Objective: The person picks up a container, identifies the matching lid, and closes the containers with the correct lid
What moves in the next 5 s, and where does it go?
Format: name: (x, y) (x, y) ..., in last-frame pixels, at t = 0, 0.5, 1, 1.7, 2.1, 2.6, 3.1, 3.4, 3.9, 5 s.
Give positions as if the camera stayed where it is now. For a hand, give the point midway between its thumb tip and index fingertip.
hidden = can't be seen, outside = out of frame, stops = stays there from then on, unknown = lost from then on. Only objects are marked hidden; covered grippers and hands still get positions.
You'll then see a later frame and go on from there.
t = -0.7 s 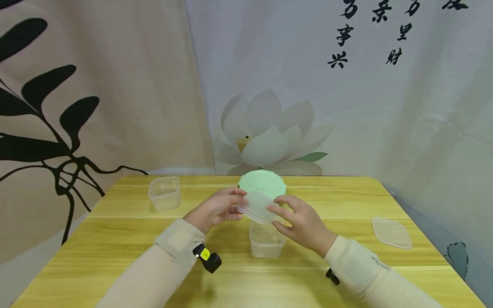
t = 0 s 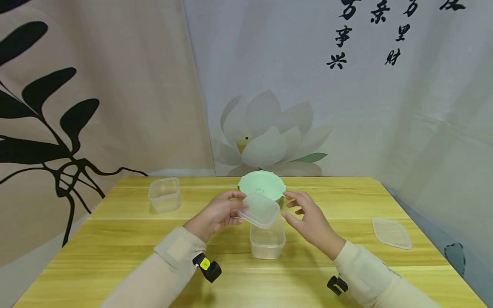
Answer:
translucent square plastic lid: (260, 210) (263, 210) (265, 212) (268, 220) (269, 223) (269, 226) stops
left hand: (243, 200) (246, 202) (249, 204) (251, 214) (251, 218) (251, 223) stops
right hand: (278, 204) (281, 205) (279, 208) (279, 212) (279, 215) (278, 217) stops

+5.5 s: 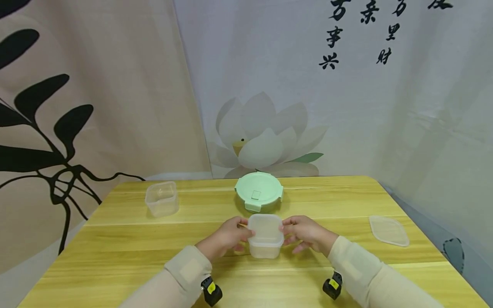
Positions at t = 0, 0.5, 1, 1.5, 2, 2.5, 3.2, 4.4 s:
left hand: (248, 228) (249, 228) (249, 216) (249, 217) (249, 218) (252, 226) (253, 233) (250, 235)

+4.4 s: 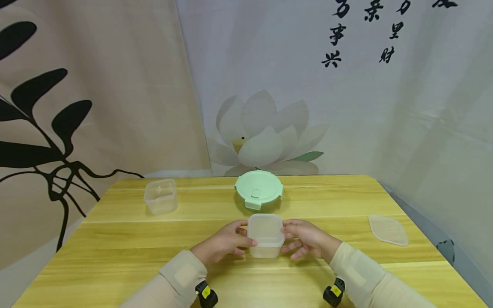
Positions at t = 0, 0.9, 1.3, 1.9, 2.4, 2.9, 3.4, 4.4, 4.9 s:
translucent square plastic lid: (266, 228) (257, 226) (248, 222) (234, 214) (223, 209) (215, 203) (210, 198) (205, 188) (207, 188)
clear square plastic container: (266, 244) (257, 241) (249, 236) (234, 228) (224, 222) (215, 216) (210, 211) (205, 201) (206, 200)
left hand: (250, 233) (241, 230) (232, 226) (218, 220) (208, 215) (200, 208) (195, 203) (192, 195) (193, 195)
right hand: (275, 227) (268, 223) (260, 218) (245, 211) (235, 206) (226, 201) (221, 195) (216, 189) (217, 190)

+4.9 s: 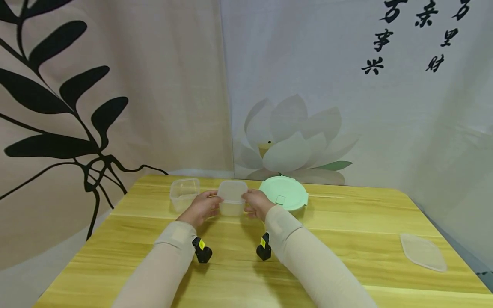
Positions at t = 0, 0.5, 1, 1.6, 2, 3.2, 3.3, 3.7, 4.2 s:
left hand: (217, 196) (220, 195) (220, 194) (219, 194) (216, 198) (174, 191) (171, 191) (166, 192) (163, 194)
right hand: (240, 193) (241, 193) (241, 192) (240, 193) (241, 198) (222, 190) (218, 190) (208, 188) (201, 191)

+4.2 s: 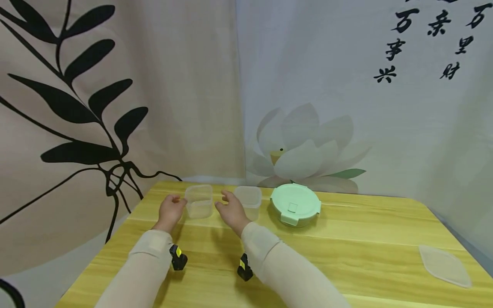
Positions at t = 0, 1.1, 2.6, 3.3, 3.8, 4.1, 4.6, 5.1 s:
clear square plastic container: (199, 202) (200, 205) (206, 208) (227, 217) (244, 226) (253, 230) (266, 237) (279, 243)
left hand: (178, 198) (183, 203) (186, 204) (208, 215) (224, 222) (232, 227) (245, 234) (258, 239)
right hand: (214, 196) (211, 204) (214, 206) (239, 217) (255, 225) (265, 230) (279, 239) (292, 246)

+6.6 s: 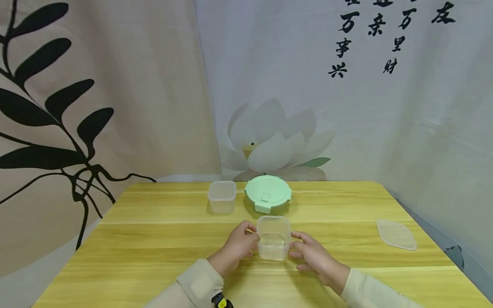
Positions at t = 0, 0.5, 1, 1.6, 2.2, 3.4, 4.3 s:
right hand: (287, 239) (288, 237) (289, 235) (289, 234) (321, 219) (385, 213) (396, 226)

